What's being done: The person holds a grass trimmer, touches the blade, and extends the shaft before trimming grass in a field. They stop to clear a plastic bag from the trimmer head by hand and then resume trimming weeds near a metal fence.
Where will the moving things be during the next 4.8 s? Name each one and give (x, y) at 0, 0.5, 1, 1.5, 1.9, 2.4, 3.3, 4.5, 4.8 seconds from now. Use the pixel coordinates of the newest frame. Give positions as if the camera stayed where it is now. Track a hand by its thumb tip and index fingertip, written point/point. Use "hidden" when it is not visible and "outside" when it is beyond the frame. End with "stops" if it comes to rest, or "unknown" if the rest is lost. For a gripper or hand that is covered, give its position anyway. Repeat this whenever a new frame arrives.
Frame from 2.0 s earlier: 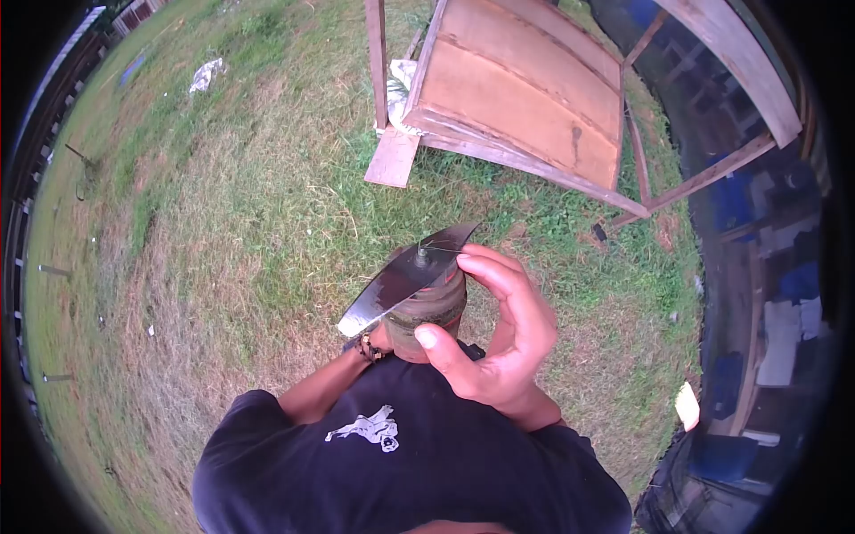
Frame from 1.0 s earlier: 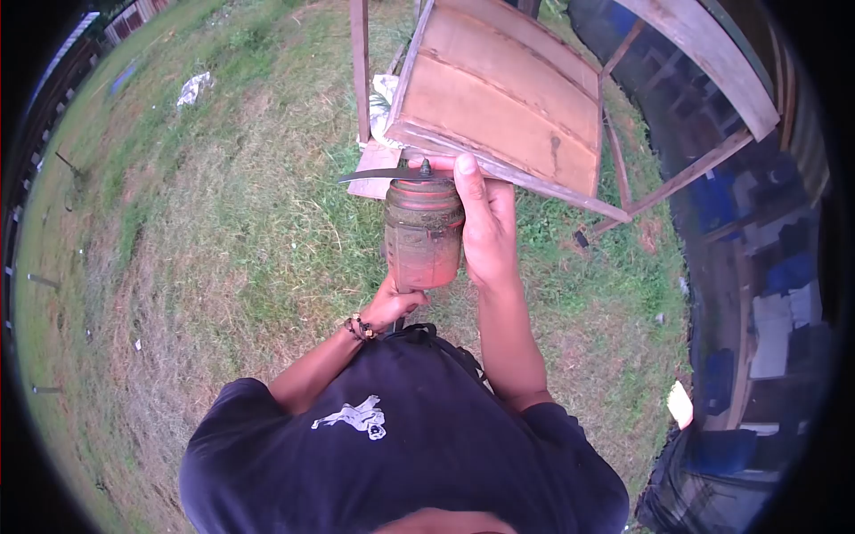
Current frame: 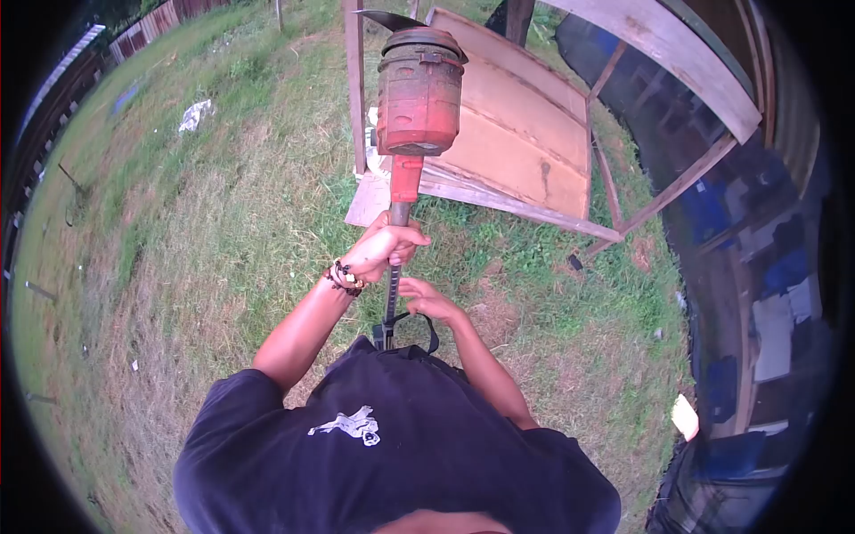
red cordless grass trimmer: (395, 267) (428, 242) (511, 255) (547, 301) (562, 309) (574, 326) (515, 353) (395, 264) (427, 256)
left hand: (426, 241)/(399, 241) (460, 171)/(461, 169) (336, 364)/(330, 348) (320, 378)/(318, 357) (328, 382)/(329, 363) (333, 373)/(334, 357) (295, 364)/(286, 359) (401, 357)/(389, 352) (445, 320)/(428, 322)
right hand: (406, 305)/(393, 284) (383, 275)/(398, 294) (490, 267)/(490, 278) (551, 317)/(541, 317) (552, 331)/(543, 329) (556, 342)/(549, 336) (525, 345)/(527, 354) (379, 262)/(377, 264) (412, 254)/(405, 257)

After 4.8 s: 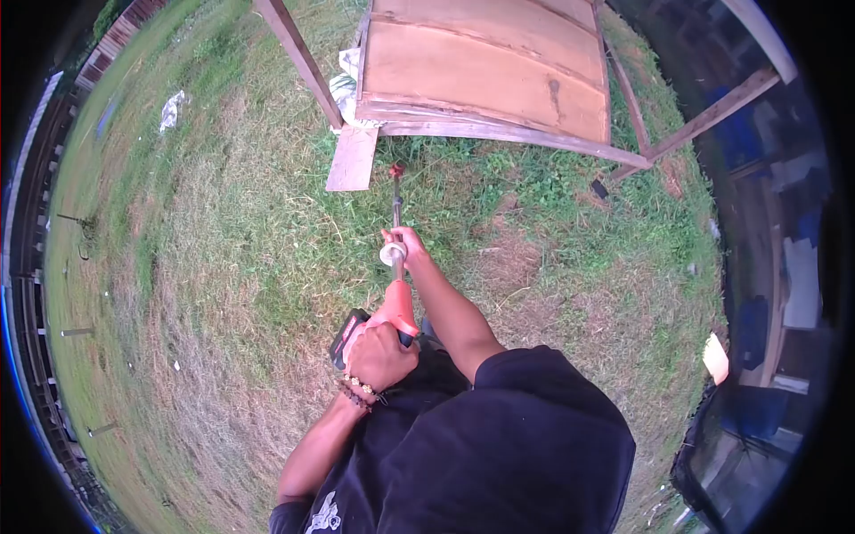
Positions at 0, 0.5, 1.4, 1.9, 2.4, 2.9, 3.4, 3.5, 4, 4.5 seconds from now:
red cordless grass trimmer: (397, 240) (452, 238) (467, 235) (495, 257) (416, 270) (444, 271) (542, 328) (546, 338) (551, 321) (527, 335)
left hand: (407, 343)/(389, 344) (437, 323)/(426, 317) (466, 322)/(453, 319) (468, 340)/(455, 335) (418, 361)/(399, 362) (435, 365)/(415, 363) (502, 386)/(489, 378) (504, 389)/(491, 382) (506, 396)/(500, 386) (471, 382)/(468, 372)
right hand: (391, 227)/(384, 231) (447, 223)/(444, 224) (459, 222)/(457, 222) (491, 241)/(492, 245) (409, 253)/(411, 256) (437, 253)/(439, 259) (536, 308)/(536, 310) (536, 319)/(537, 323) (543, 299)/(544, 304) (534, 311)/(531, 318)

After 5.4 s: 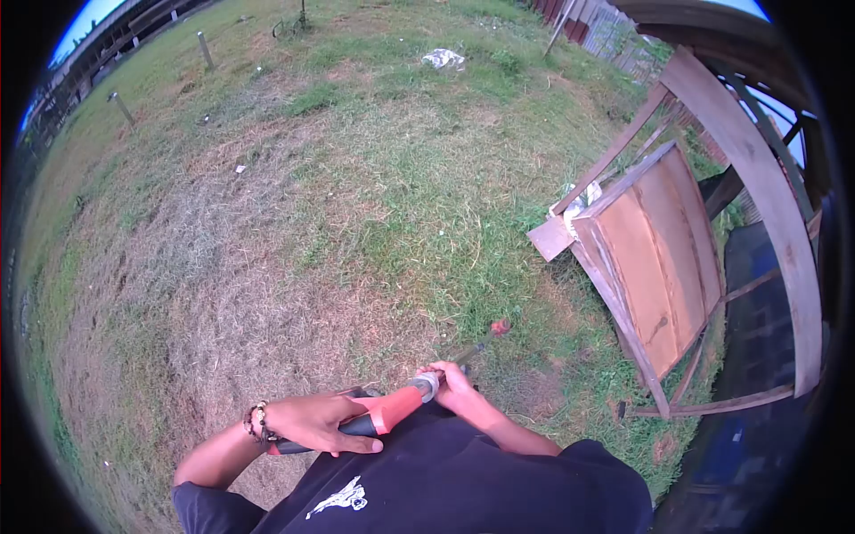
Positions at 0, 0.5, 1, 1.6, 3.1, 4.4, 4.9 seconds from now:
red cordless grass trimmer: (437, 376) (358, 231) (395, 139) (435, 91) (556, 62) (557, 37) (563, 34)
left hand: (381, 452)/(383, 419) (399, 267)/(390, 274) (328, 170)/(340, 164) (403, 117)/(404, 122) (546, 73)/(546, 72) (544, 47)/(546, 46) (550, 41)/(552, 41)
right hand: (430, 365)/(426, 365) (362, 233)/(358, 242) (430, 156)/(420, 159) (487, 65)/(493, 69) (584, 59)/(584, 60) (580, 31)/(578, 32) (582, 31)/(581, 32)

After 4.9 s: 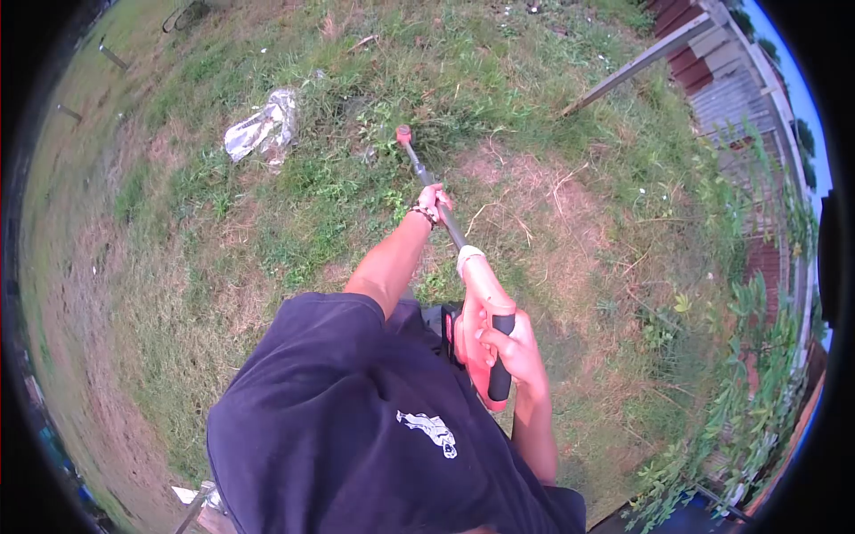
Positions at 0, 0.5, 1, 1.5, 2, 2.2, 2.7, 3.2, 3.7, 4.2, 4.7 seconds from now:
red cordless grass trimmer: (445, 214) (432, 191) (504, 180) (484, 205) (491, 127) (489, 128) (528, 136) (570, 106) (566, 125) (570, 70) (575, 71)
left hand: (441, 180)/(434, 190) (413, 170)/(408, 177) (492, 168)/(487, 173) (462, 195)/(458, 200) (483, 131)/(476, 135) (477, 137)/(471, 142) (503, 152)/(505, 154) (543, 114)/(542, 120) (528, 143)/(530, 148) (541, 81)/(540, 85) (546, 84)/(545, 85)
right hand: (482, 328)/(482, 316) (514, 272)/(508, 261) (555, 273)/(554, 269) (592, 262)/(583, 252) (544, 172)/(542, 170) (558, 160)/(553, 155) (635, 138)/(627, 135) (654, 132)/(648, 129) (661, 110)/(653, 112) (646, 83)/(642, 84) (649, 78)/(641, 78)

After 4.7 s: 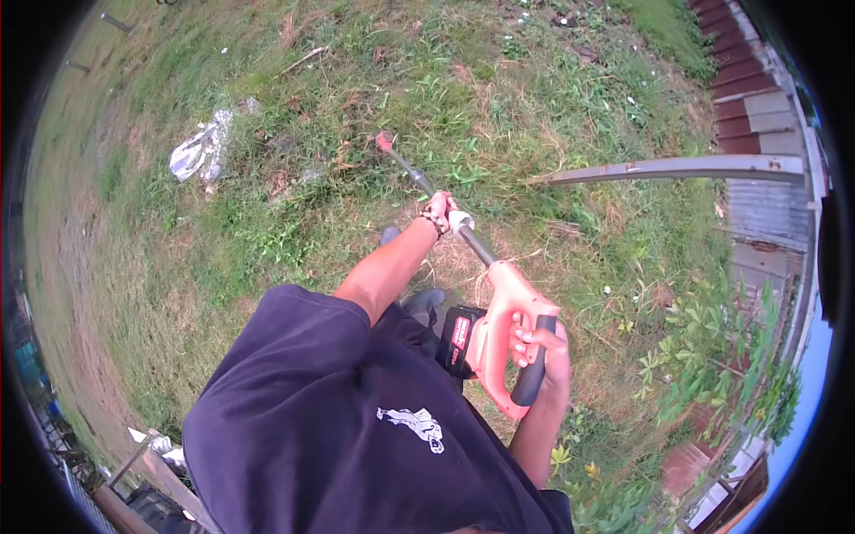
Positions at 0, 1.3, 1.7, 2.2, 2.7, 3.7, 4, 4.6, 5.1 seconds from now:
red cordless grass trimmer: (454, 218) (467, 265) (462, 278) (531, 311) (508, 302) (515, 210) (521, 196) (409, 148) (423, 149)
left hand: (448, 191)/(441, 198) (454, 229)/(451, 239) (446, 241)/(449, 250) (526, 268)/(523, 277) (496, 258)/(493, 267) (509, 190)/(505, 197) (517, 185)/(514, 189) (399, 141)/(398, 144) (411, 144)/(411, 150)
right hand: (527, 331)/(519, 317) (522, 361)/(514, 350) (523, 369)/(516, 360) (532, 406)/(533, 394) (530, 401)/(529, 390) (528, 281)/(527, 280) (529, 258)/(529, 253) (464, 196)/(459, 190) (489, 193)/(477, 187)

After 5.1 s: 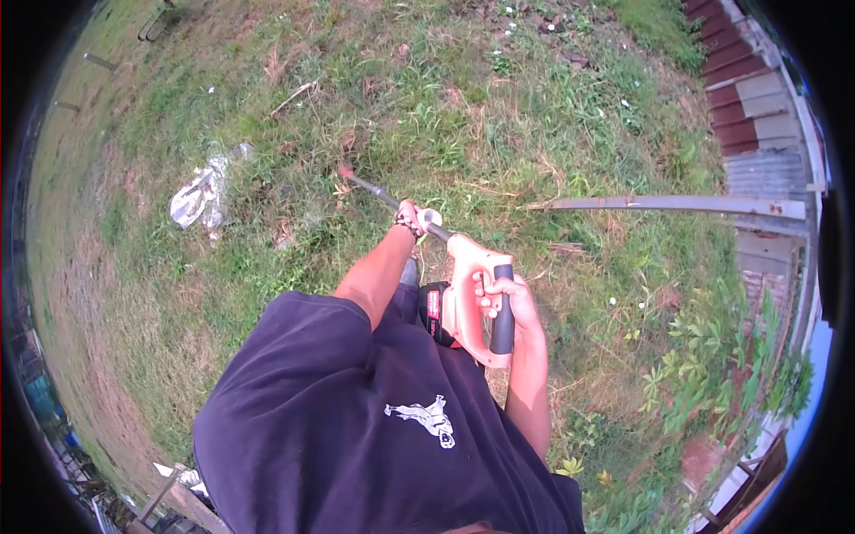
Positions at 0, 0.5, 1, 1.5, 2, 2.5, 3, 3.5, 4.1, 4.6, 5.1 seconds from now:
red cordless grass trimmer: (423, 220) (512, 274) (572, 257) (492, 230) (530, 219) (521, 213) (492, 218) (555, 256) (525, 281) (543, 298) (535, 287)
left hand: (411, 200)/(411, 208) (502, 243)/(497, 256) (556, 225)/(552, 233) (468, 211)/(470, 215) (514, 201)/(512, 205) (502, 195)/(505, 204) (474, 203)/(475, 207) (542, 235)/(539, 239) (502, 257)/(504, 262) (525, 271)/(522, 277) (516, 257)/(514, 264)
right hand: (491, 287)/(479, 278) (581, 383)/(570, 371) (588, 368)/(589, 360) (562, 300)/(556, 292) (561, 296)/(559, 289) (567, 289)/(563, 280) (549, 293)/(543, 282) (562, 336)/(565, 329) (579, 361)/(573, 352) (573, 384)/(573, 375) (565, 378)/(567, 372)

